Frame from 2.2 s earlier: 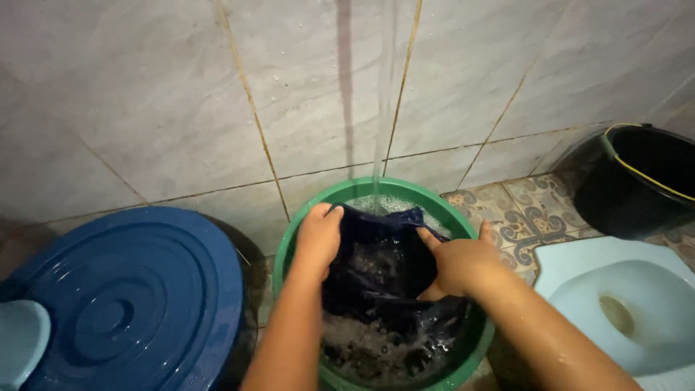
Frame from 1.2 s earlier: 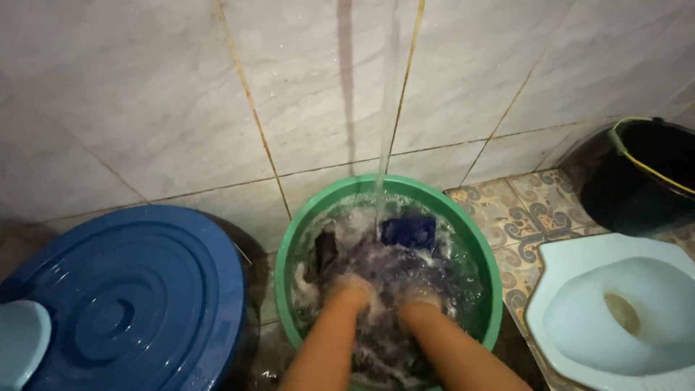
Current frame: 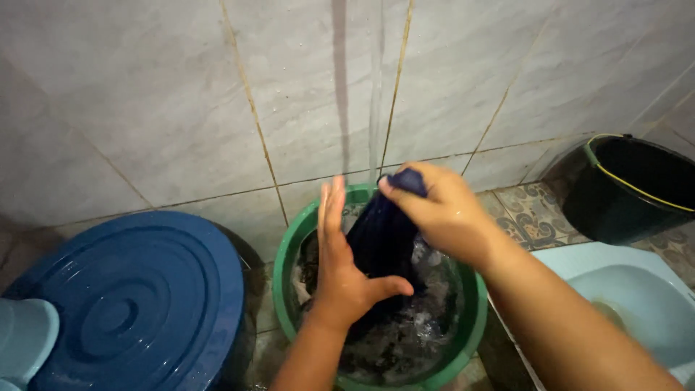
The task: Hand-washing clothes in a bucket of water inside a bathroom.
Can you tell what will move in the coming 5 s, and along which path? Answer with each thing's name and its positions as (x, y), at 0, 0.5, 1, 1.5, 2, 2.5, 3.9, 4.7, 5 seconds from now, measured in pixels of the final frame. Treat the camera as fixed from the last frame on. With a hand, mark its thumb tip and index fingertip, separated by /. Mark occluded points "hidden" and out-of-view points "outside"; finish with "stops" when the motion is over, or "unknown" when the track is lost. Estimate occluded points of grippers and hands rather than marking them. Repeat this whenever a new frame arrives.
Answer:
navy shirt with yellow lettering: (382, 244) (448, 164) (386, 260) (373, 249) (366, 262) (358, 261) (367, 274) (385, 265) (367, 270)
left hand: (417, 288)/(350, 195) (320, 245)/(322, 231) (338, 259)/(333, 244) (326, 232)/(340, 233) (340, 251)/(361, 251) (348, 250)/(370, 253) (331, 241)/(340, 255) (333, 232)/(323, 231) (342, 259)/(323, 259)
right hand: (384, 188)/(392, 198) outside (424, 238)/(427, 200) (415, 232)/(411, 225) (363, 225)/(376, 224) (340, 259)/(355, 269) (367, 283)/(381, 237) (432, 227)/(441, 228) (403, 277)/(420, 238)

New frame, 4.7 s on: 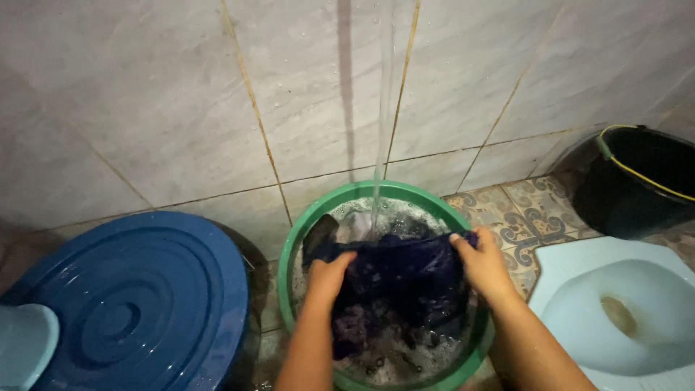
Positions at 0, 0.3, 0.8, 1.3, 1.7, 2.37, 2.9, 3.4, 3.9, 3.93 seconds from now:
navy shirt with yellow lettering: (400, 280) (380, 284) (412, 281) (393, 304) (384, 276) (386, 295) (405, 288) (395, 282) (391, 315) (391, 316)
left hand: (342, 246)/(330, 243) (352, 273)/(332, 272) (381, 262)/(375, 254) (382, 261)/(403, 269) (350, 250)/(368, 253) (411, 350)/(405, 330) (380, 267)/(373, 262) (334, 251)/(322, 246) (364, 262)/(383, 265) (365, 263)/(383, 270)
right hand: (452, 237)/(461, 237) (419, 292)/(438, 249) (452, 246)/(438, 234) (397, 239)/(405, 253) (367, 267)/(380, 277) (425, 340)/(405, 306) (418, 300)/(417, 292) (432, 251)/(429, 250) (369, 246)/(382, 260) (374, 244)/(385, 254)

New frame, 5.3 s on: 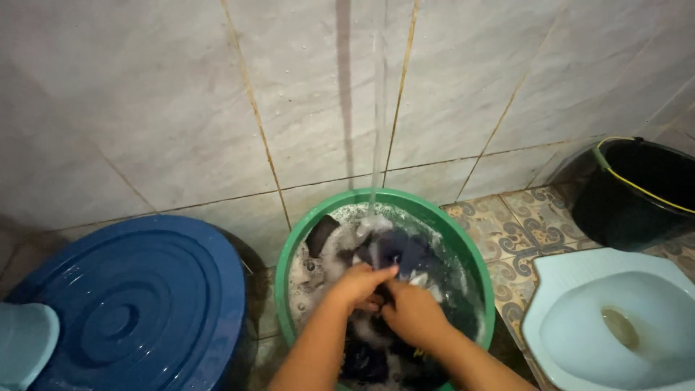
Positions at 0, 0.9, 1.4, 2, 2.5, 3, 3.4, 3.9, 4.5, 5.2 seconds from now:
dark shorts with light grey pockets: (400, 261) (414, 238) (423, 205) (374, 259) (386, 274) (383, 255) (364, 251) (375, 275) (376, 234) (380, 234)
left hand: (393, 270)/(382, 279) (381, 251)/(363, 243) (369, 148)/(359, 153) (333, 262)/(326, 226) (368, 289)/(364, 276) (328, 226)/(329, 215) (351, 246)/(345, 229) (354, 278)/(346, 278) (275, 189)/(273, 195) (260, 203)/(263, 186)
right hand: (383, 301)/(388, 280) (438, 198)/(447, 196) (527, 101)/(530, 76) (425, 289)/(419, 250) (404, 304)/(404, 296) (429, 251)/(422, 249) (385, 253)/(383, 253) (392, 280)/(403, 277) (444, 192)/(458, 195) (478, 203)/(474, 205)

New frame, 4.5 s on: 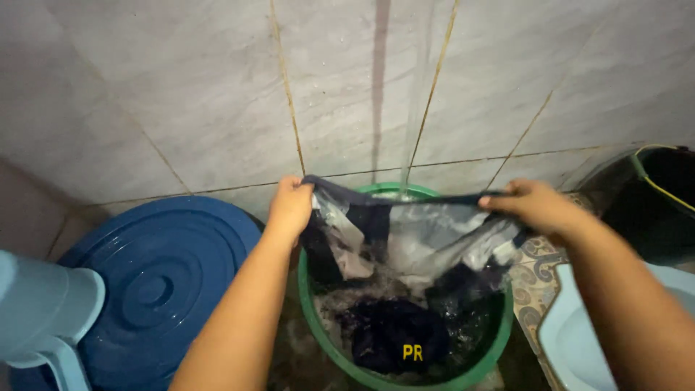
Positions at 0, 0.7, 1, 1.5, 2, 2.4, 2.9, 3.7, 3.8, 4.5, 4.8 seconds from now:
dark shorts with light grey pockets: (407, 239) (413, 240) (417, 255) (422, 264) (414, 278) (431, 277) (434, 285) (431, 281) (430, 280) (403, 286) (405, 289)
left hand: (309, 182)/(307, 188) (296, 196)/(300, 179) (319, 241)/(324, 223) (368, 230)/(384, 232) (389, 253)/(410, 252) (376, 252)/(389, 253) (379, 257)/(397, 263) (363, 250)/(381, 251) (361, 246)/(380, 245) (385, 298)/(368, 263) (388, 288)/(374, 265)
right hand: (482, 204)/(497, 209) (520, 220)/(514, 221) (522, 300)/(524, 274) (485, 224)/(479, 231) (415, 223)/(424, 235) (369, 277)/(386, 289) (375, 286)/(390, 297) (370, 269)/(384, 282) (377, 259)/(388, 272) (393, 309)/(402, 286) (402, 296)/(399, 286)

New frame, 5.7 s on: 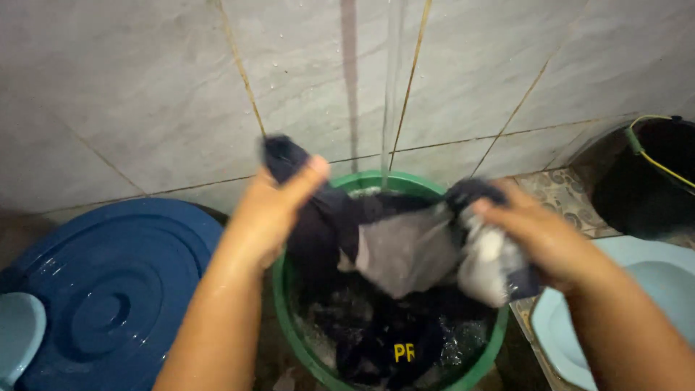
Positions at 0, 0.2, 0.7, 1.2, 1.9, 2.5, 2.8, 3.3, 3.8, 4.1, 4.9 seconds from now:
dark shorts with light grey pockets: (396, 241) (396, 284) (378, 285) (393, 280) (462, 180) (421, 320) (396, 322) (397, 334) (397, 346) (384, 339) (404, 344)
grey garment with white waistband: (415, 224) (415, 224) (415, 224) (415, 224) (415, 224) (415, 224) (415, 224) (415, 224) (415, 224) (413, 243) (371, 260)
left hand: (318, 166)/(315, 174) (379, 307)/(370, 265) (379, 307)/(378, 284) (349, 282)/(343, 260) (424, 100)/(393, 62) (382, 378)/(391, 280) (382, 316)/(378, 293) (393, 288)/(387, 275) (411, 279)/(407, 264) (394, 245)/(391, 244) (372, 291)/(358, 260)
right hand: (482, 206)/(472, 190) (424, 317)/(407, 286) (379, 326)/(382, 310) (435, 296)/(422, 280) (634, 166)/(558, 86) (418, 362)/(408, 310) (386, 358)/(395, 328) (376, 344)/(378, 330) (393, 341)/(383, 332) (392, 329)/(389, 315) (375, 320)/(396, 309)

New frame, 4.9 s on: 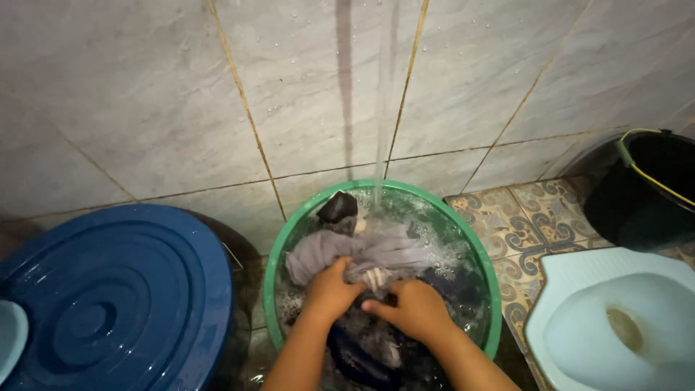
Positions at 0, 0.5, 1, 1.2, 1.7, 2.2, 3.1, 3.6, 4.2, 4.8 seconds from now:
grey garment with white waistband: (364, 255) (379, 257) (380, 225) (364, 270) (360, 282) (373, 290) (378, 293) (366, 294) (383, 284) (389, 282)
left hand: (365, 287)/(351, 257) (360, 254)/(357, 236) (327, 191)/(328, 177) (305, 241)/(303, 197) (344, 284)/(353, 254) (357, 302)/(356, 282) (380, 330)/(357, 255) (375, 280)/(358, 268) (387, 303)/(372, 293) (355, 244)/(347, 218)
right hand: (370, 316)/(391, 304) (394, 285)/(416, 243) (478, 207)/(470, 198) (485, 226)/(500, 230) (410, 314)/(392, 270) (385, 307)/(387, 281) (399, 305)/(391, 290) (387, 277)/(386, 266) (376, 306)/(375, 295) (384, 301)/(388, 288)

